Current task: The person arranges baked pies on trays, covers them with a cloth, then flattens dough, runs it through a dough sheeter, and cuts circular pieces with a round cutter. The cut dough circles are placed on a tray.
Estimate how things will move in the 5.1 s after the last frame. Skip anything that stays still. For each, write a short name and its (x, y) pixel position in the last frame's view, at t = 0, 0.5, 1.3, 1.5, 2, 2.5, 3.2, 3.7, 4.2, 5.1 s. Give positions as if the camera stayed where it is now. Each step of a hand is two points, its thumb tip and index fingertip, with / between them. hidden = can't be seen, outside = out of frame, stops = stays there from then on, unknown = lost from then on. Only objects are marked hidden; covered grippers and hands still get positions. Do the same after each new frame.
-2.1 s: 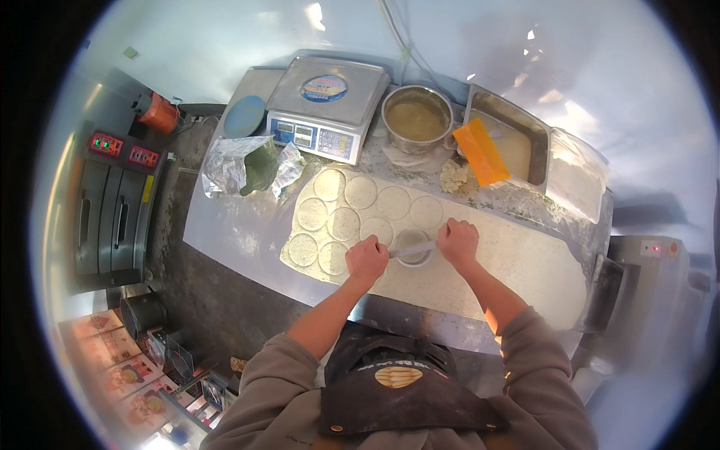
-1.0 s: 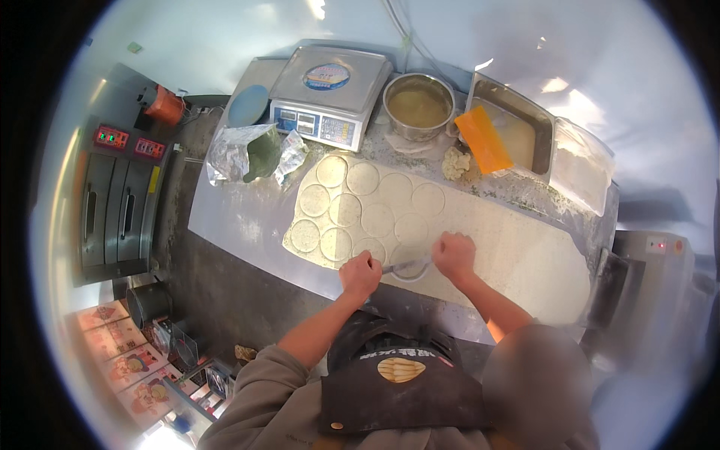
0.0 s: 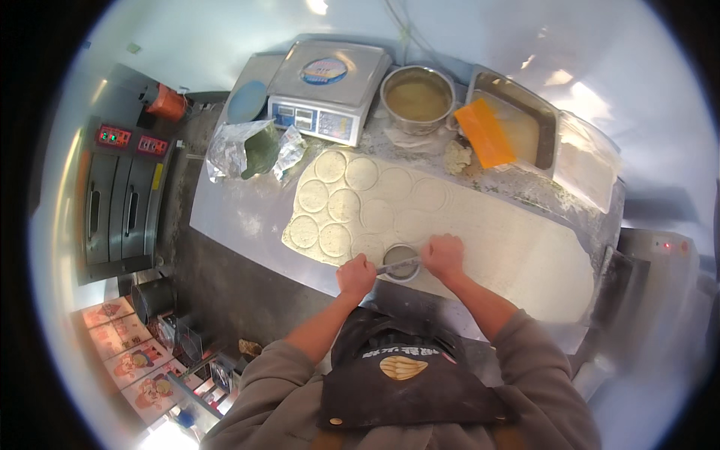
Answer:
round metal dough cutter with bar handle: (401, 263) (467, 214) (460, 209) (461, 209) (462, 208) (445, 244) (444, 240) (437, 280) (434, 274) (474, 250)
left hand: (368, 262)/(363, 268) (434, 209)/(428, 215) (426, 198)/(420, 204) (427, 199)/(421, 207) (430, 203)/(424, 208) (412, 238)/(407, 243) (413, 233)/(407, 239) (408, 277)/(402, 281) (402, 270)/(397, 276) (442, 244)/(436, 250)
right hand: (429, 247)/(435, 252) (498, 197)/(501, 203) (490, 192)/(493, 198) (490, 191)/(494, 197) (494, 191)/(497, 197) (478, 225)/(482, 231) (474, 220)/(479, 226) (472, 260)/(476, 268) (464, 254)/(468, 259) (503, 231)/(506, 238)

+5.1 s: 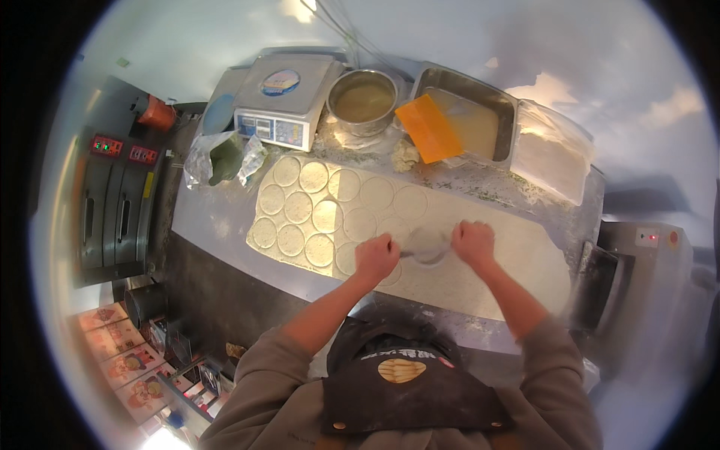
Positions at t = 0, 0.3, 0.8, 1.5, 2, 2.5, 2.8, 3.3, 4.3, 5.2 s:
round metal dough cutter with bar handle: (426, 247) (448, 214) (445, 216) (439, 252) (429, 247) (429, 247) (424, 273) (419, 278) (475, 229) (473, 224)
left hand: (392, 243)/(387, 248) (416, 207)/(410, 213) (412, 206)/(407, 212) (405, 246)/(399, 252) (393, 241)/(389, 247) (394, 241)/(389, 247) (389, 273)/(384, 279) (383, 279)/(380, 285) (441, 225)/(435, 230) (439, 216)/(434, 223)
right hand: (457, 228)/(462, 235) (478, 196)/(481, 204) (474, 198)/(478, 206) (474, 233)/(476, 240) (459, 226)/(463, 232) (457, 228)/(462, 232) (454, 251)/(459, 257) (443, 256)/(450, 259) (503, 211)/(505, 218) (500, 206)/(502, 213)

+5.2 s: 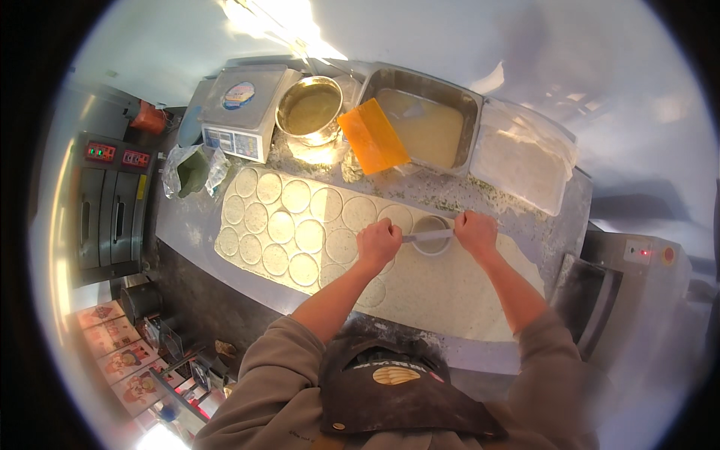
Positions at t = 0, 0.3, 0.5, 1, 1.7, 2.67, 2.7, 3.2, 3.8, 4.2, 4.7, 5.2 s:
round metal dough cutter with bar handle: (431, 235) (431, 235) (431, 238) (414, 276) (415, 268) (404, 304) (404, 303) (405, 303) (402, 304) (403, 303) (464, 245) (462, 246)
left hand: (393, 226)/(388, 233) (394, 229)/(389, 236) (393, 232)/(388, 238) (376, 269)/(372, 275) (378, 264)/(374, 271) (373, 301)/(368, 304) (373, 300)/(368, 303) (372, 299)/(367, 304) (369, 298)/(364, 302) (370, 302)/(364, 307) (430, 240)/(424, 246) (428, 240)/(421, 247)
right hand: (461, 215)/(465, 223) (461, 216)/(465, 223) (460, 218)/(464, 223) (446, 253)/(451, 259) (443, 244)/(449, 250) (435, 287)/(439, 295) (435, 286)/(439, 293) (434, 282)/(439, 288) (431, 288)/(437, 293) (435, 287)/(441, 292) (495, 224)/(498, 231) (491, 225)/(493, 232)

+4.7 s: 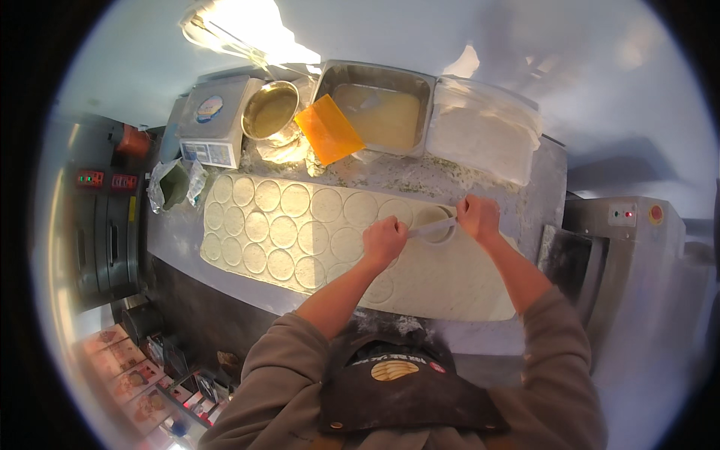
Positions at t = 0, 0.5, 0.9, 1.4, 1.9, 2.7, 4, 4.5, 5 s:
round metal dough cutter with bar handle: (433, 225) (432, 227) (432, 229) (432, 248) (420, 256) (419, 257) (411, 294) (429, 286) (462, 230)
left hand: (399, 224)/(394, 231) (396, 224)/(392, 232) (398, 227)/(393, 235) (397, 247)/(393, 253) (384, 255)/(379, 263) (382, 258)/(379, 263) (375, 297)/(373, 302) (394, 281)/(389, 286) (426, 230)/(421, 238)
right hand: (463, 201)/(467, 208) (460, 202)/(463, 210) (459, 204)/(463, 210) (464, 223)/(468, 230) (448, 233)/(453, 238) (448, 237)/(453, 244) (432, 275)/(439, 280) (456, 262)/(462, 269) (487, 207)/(490, 212)

